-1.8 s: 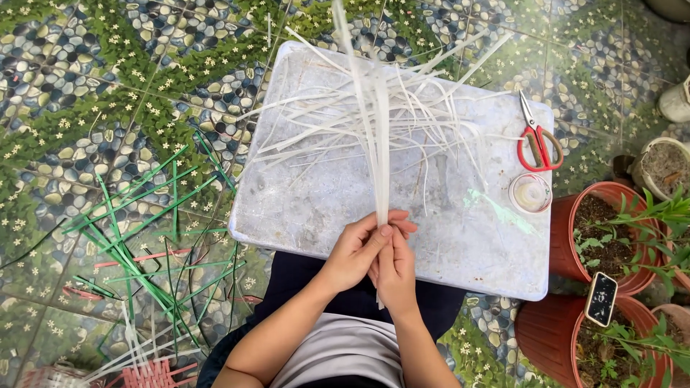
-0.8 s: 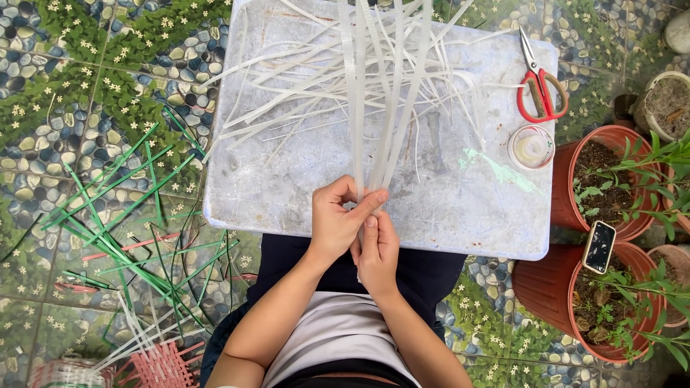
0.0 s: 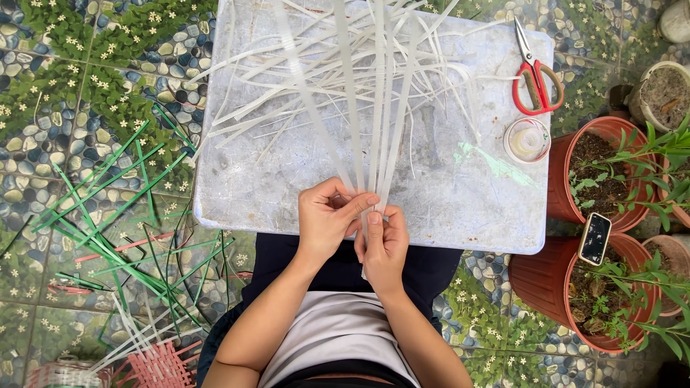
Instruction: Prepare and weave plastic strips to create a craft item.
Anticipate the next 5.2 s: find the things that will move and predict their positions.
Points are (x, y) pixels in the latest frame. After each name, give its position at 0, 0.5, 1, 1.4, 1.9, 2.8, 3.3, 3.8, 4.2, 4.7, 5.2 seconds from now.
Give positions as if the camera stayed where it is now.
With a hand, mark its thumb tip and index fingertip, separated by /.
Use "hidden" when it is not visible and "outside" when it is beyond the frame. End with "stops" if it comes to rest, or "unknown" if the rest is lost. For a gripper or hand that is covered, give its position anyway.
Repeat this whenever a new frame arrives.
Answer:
bundle of white plastic strips: (369, 108) (392, 115) (389, 122) (381, 124) (376, 125) (357, 128) (275, 187) (319, 188) (379, 190) (386, 191) (394, 193)
left hand: (375, 196)/(362, 203) (370, 210)/(375, 197) (377, 208)/(378, 195) (377, 201)/(379, 196) (376, 203)/(372, 199) (359, 196)/(378, 184) (230, 146)/(234, 136) (212, 152)/(189, 143) (274, 174)/(265, 157) (315, 200)/(327, 191) (344, 254)/(334, 242)
right hand: (376, 216)/(367, 214) (383, 213)/(376, 218) (382, 210)/(378, 214) (384, 214)/(379, 216) (385, 213)/(377, 214) (350, 230)/(338, 241) (397, 229)/(399, 247) (451, 201)/(450, 209) (471, 189)/(466, 184) (424, 202)/(425, 178) (540, 179)/(525, 171)

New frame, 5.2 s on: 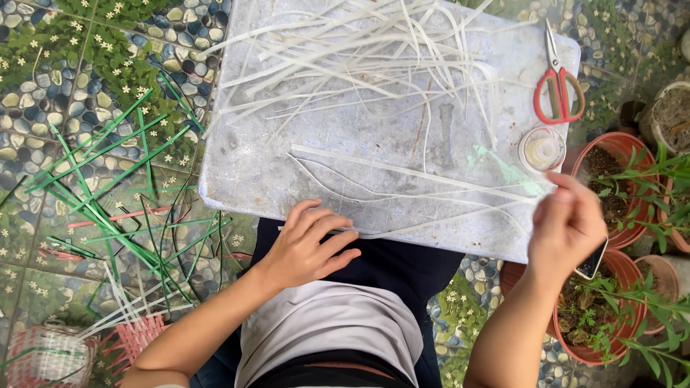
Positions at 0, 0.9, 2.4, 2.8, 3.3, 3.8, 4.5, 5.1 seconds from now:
bundle of white plastic strips: (410, 192) (410, 192) (415, 199) (416, 201) (403, 217) stops
white plastic strip: hidden (644, 219) (430, 62) (414, 79) (426, 91) (397, 89) (399, 88) (429, 99)
left hand: (354, 249)/(346, 235) (346, 228)/(348, 226) (303, 185)/(314, 183) (302, 183)/(314, 182) (318, 186)/(322, 183) (317, 190)/(319, 186) (326, 183)/(328, 163) (324, 177)/(318, 149)
right hand: (565, 193)/(550, 183) (560, 241)/(593, 219) (350, 152)/(360, 141) (351, 154)/(358, 149) (344, 157)/(350, 153) (342, 161)/(348, 153) (333, 167)/(336, 161) (333, 170)/(334, 177)

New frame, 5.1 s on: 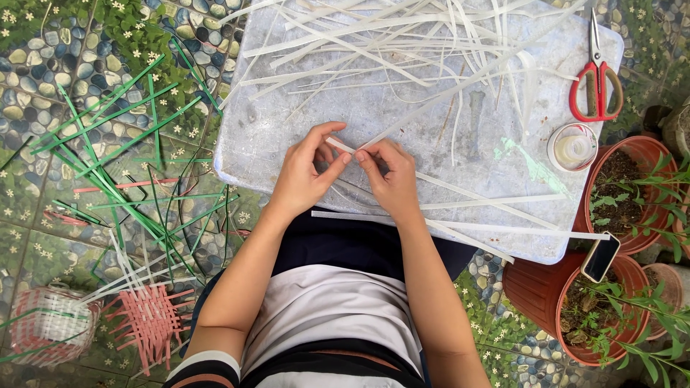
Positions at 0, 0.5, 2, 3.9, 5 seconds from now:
white plastic strip: (469, 81) (460, 78) (348, 18) (380, 13) (402, 31)
white plastic strip: (444, 184) (445, 185) (429, 125) (420, 127) (445, 120)
white plastic strip: hidden hidden (468, 167) (414, 80) (490, 72)
left hand: (348, 158)/(344, 127) (353, 163)/(356, 140) (324, 132)/(322, 125) (319, 134)/(318, 131) (341, 143)/(340, 138)
right hand: (357, 151)/(358, 158) (356, 153)/(357, 161) (360, 178)/(370, 174) unknown

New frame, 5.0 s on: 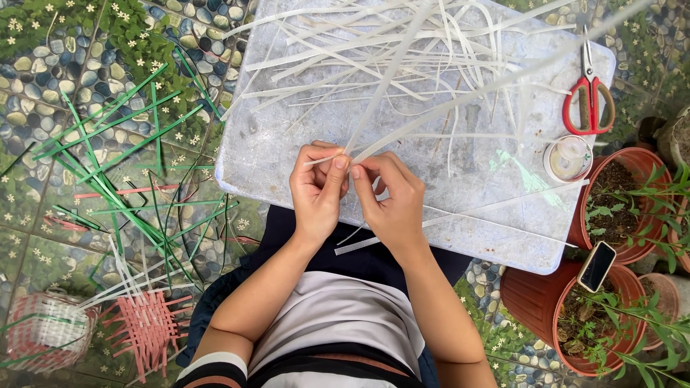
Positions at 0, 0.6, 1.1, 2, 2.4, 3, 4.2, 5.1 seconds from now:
white plastic strip: (401, 52) (427, 59) (411, 52) (423, 26) (398, 19) (367, 24) (203, 111) (240, 133)
white plastic strip: (442, 136) (461, 146) (455, 144) (454, 140) (462, 160) (457, 135) (511, 118) (548, 84)
white plastic strip: (485, 92) (433, 80) (422, 52) (434, 34) (406, 26) (371, 31) (181, 84) (211, 89)
left hand: (341, 156)/(341, 151) (348, 159)/(351, 158) (346, 164)/(350, 158) (346, 161)/(348, 158) (351, 164)/(353, 160) (366, 172)/(366, 164) (276, 108)/(291, 130) (213, 103)/(271, 114)
right hand: (354, 166)/(355, 171) (373, 156)/(371, 162) (371, 152)/(368, 151) (357, 166)/(352, 147) (359, 169)/(353, 153) (373, 163)/(365, 156) (416, 218)/(406, 219) (451, 208)/(444, 212)

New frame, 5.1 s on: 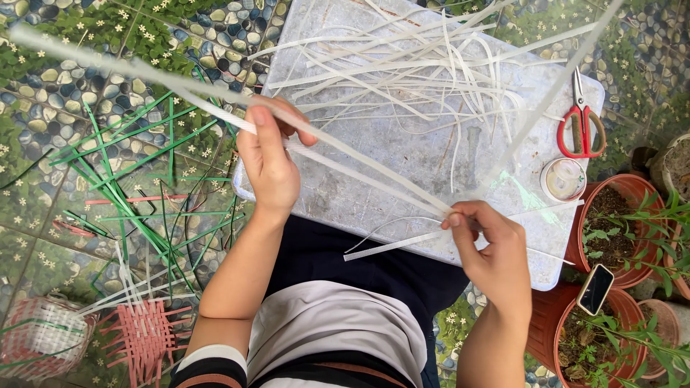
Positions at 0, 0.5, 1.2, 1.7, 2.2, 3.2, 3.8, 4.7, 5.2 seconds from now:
white plastic strip: (270, 140) (318, 145) (308, 140) (376, 86) (537, 72) (503, 67) (472, 73) (488, 79) (486, 85)
white plastic strip: (539, 108) (582, 89) (578, 103) (506, 120) (520, 120) (497, 154) (491, 151) (497, 142) (498, 142)
white plastic strip: (248, 101) (334, 128) (340, 130) (403, 83) (568, 76) (516, 68) (476, 73) (492, 79) (490, 85)
left hand: (253, 112)/(299, 125) (270, 99)/(287, 101) (243, 92)/(265, 88) (340, 129)/(347, 95) (429, 209)/(432, 191) (416, 196)/(416, 199) (411, 201)/(409, 210) (411, 212)/(406, 210) (409, 213)/(403, 211)
right hand: (454, 217)/(447, 220) (501, 220)/(494, 230) (506, 220)/(499, 230) (466, 183)/(455, 185) (495, 166)/(481, 162) (442, 173)/(438, 163) (426, 176)/(422, 170) (426, 179)/(425, 183) (425, 180)/(423, 185)

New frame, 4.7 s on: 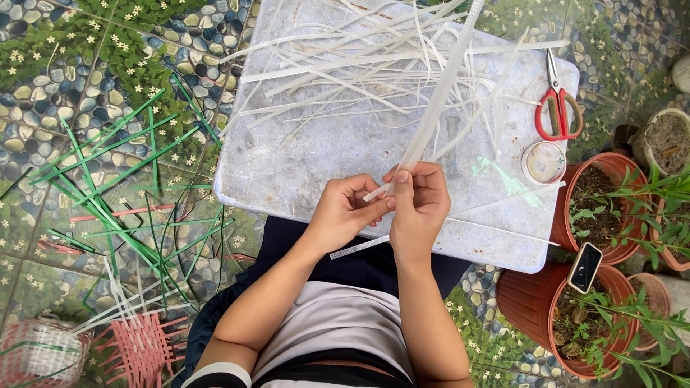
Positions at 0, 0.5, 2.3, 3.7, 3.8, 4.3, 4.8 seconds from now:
white plastic strip: (453, 65) (452, 71) hidden (451, 108) (445, 108) (444, 94) (439, 95)
white plastic strip: (469, 127) (470, 127) (448, 169) (485, 161) stops
white plastic strip: (457, 65) (455, 71) hidden (456, 104) (461, 89) (486, 98) (486, 96)
left hand: (392, 204)/(387, 202) (390, 205)/(383, 204) (347, 178)/(349, 161) (417, 162)/(419, 153) stops
right hand: (401, 169)/(401, 174) (400, 170)/(399, 175) outside (407, 222)/(409, 221) (402, 224)/(404, 223) (397, 227)/(399, 228) (397, 226)/(398, 227)

